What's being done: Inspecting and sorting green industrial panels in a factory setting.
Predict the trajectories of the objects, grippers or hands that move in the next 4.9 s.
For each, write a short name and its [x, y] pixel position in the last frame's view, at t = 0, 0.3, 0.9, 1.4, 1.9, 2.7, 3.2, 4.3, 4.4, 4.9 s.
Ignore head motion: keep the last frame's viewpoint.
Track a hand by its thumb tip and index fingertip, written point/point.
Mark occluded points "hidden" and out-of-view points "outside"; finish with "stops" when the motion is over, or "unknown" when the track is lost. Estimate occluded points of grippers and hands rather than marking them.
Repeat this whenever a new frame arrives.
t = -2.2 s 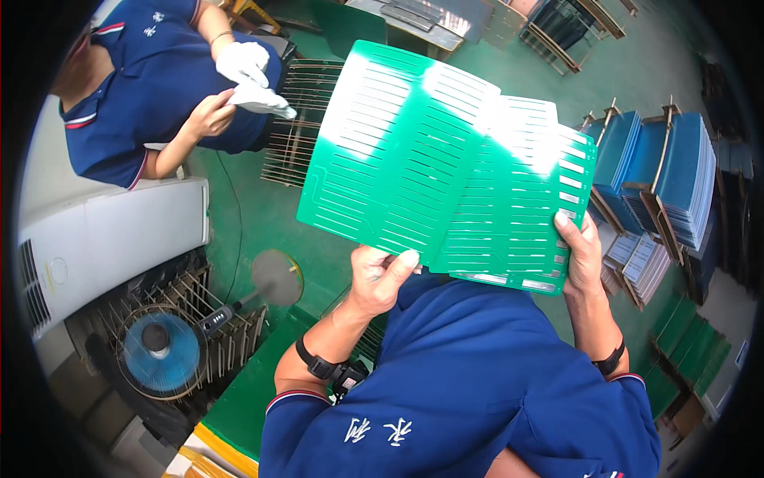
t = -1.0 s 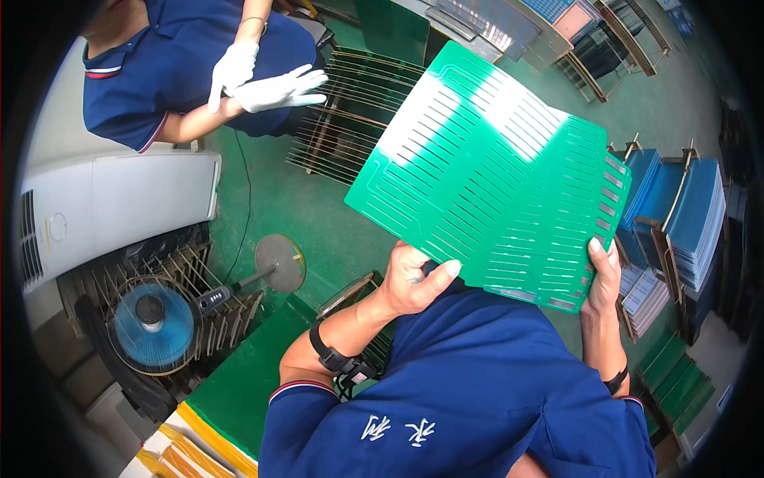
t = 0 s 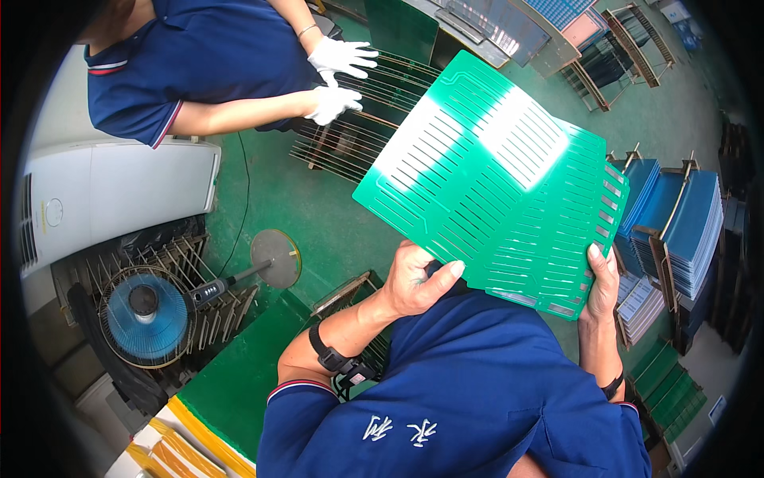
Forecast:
stack of green circuit board panels: [492, 192] [494, 194] [497, 191] [501, 191] [509, 192] [525, 201] [522, 202] [519, 192] stops
left hand: [459, 264]/[472, 253] [460, 265]/[472, 254] [454, 262]/[462, 254] [453, 258]/[458, 249] [456, 254]/[460, 246] [437, 243]/[454, 237] [439, 237]/[457, 230] [482, 324]/[486, 316] [489, 319]/[497, 311] [496, 308]/[506, 298]

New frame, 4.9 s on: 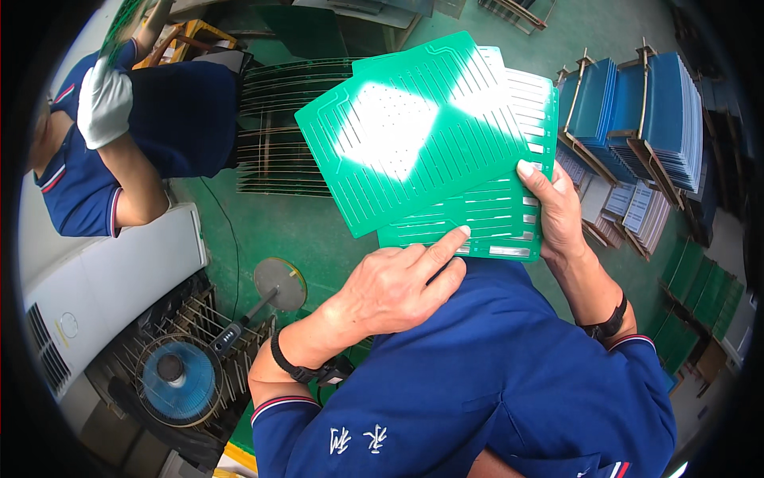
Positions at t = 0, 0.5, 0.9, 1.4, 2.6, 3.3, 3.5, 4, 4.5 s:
stack of green circuit board panels: [428, 148] [427, 149] [425, 151] [425, 167] [430, 170] [403, 180] [402, 182] [407, 178] [448, 172]
left hand: [444, 277]/[447, 264] [447, 278]/[450, 265] [438, 272]/[446, 259] [311, 132]/[296, 111] [370, 217]/[378, 200] [290, 248]/[296, 220] unknown

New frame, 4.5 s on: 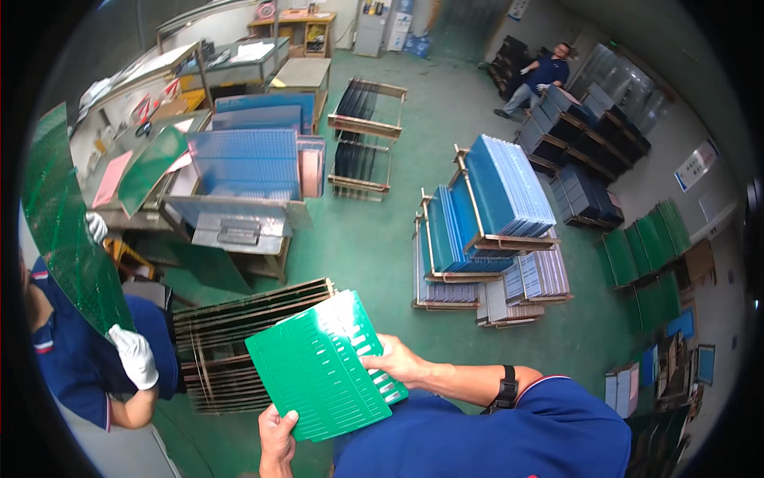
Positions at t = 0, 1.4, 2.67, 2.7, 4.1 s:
stack of green circuit board panels: [325, 366] [331, 383] [350, 369] [350, 370] [344, 368]
left hand: [296, 413]/[296, 399] [283, 387]/[288, 380] [331, 381]/[336, 369] [331, 381]/[336, 369] [323, 384]/[329, 369]
right hand: [357, 362]/[348, 348] [363, 349]/[346, 349] [382, 346]/[369, 343] [383, 345]/[369, 342] [381, 355]/[368, 345]

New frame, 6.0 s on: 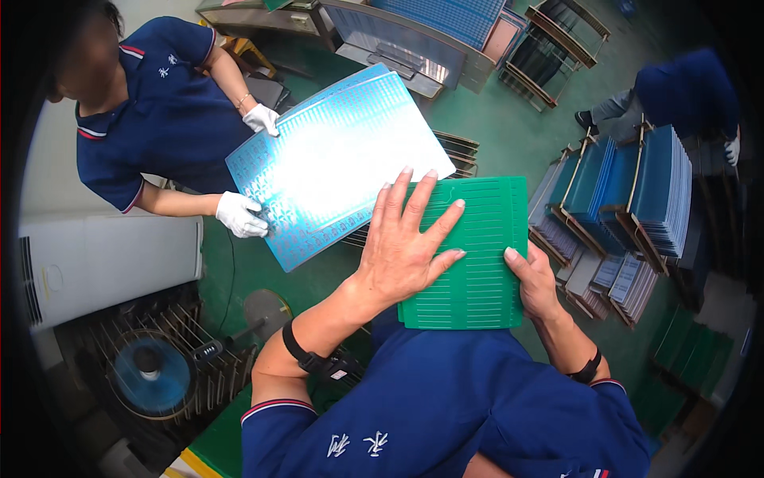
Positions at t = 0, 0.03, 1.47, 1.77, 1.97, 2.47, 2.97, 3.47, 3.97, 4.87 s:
stack of green circuit board panels: [463, 253] [463, 253] [461, 256] [463, 255] [465, 254] [465, 253] [464, 252] [462, 249] [462, 240] [445, 229]
left hand: [458, 252]/[458, 204] [458, 253]/[459, 204] [450, 244]/[450, 193] [456, 264]/[457, 214] [444, 257]/[442, 209] [446, 253]/[444, 204] [427, 251]/[420, 203] [442, 247]/[442, 201] [410, 251]/[402, 224] [357, 232]/[359, 225]

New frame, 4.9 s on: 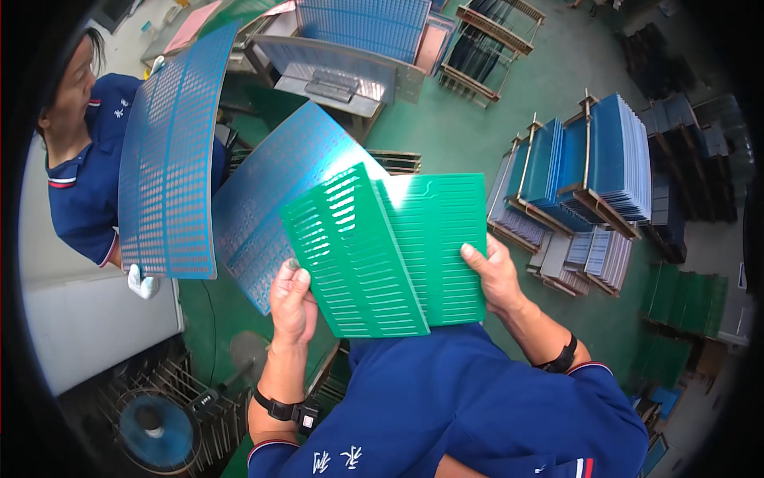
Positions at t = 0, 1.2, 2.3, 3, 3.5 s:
stack of green circuit board panels: [389, 252] [420, 263] [499, 303] [552, 335] [591, 370]
left hand: [309, 270]/[309, 262] [321, 280]/[321, 271] [453, 290]/[454, 278] [535, 327]/[538, 306] [591, 366]/[591, 351]
right hand: [463, 246]/[453, 231] [494, 254]/[480, 241] [543, 305]/[525, 294] [579, 348]/[564, 335] [597, 380]/[593, 368]

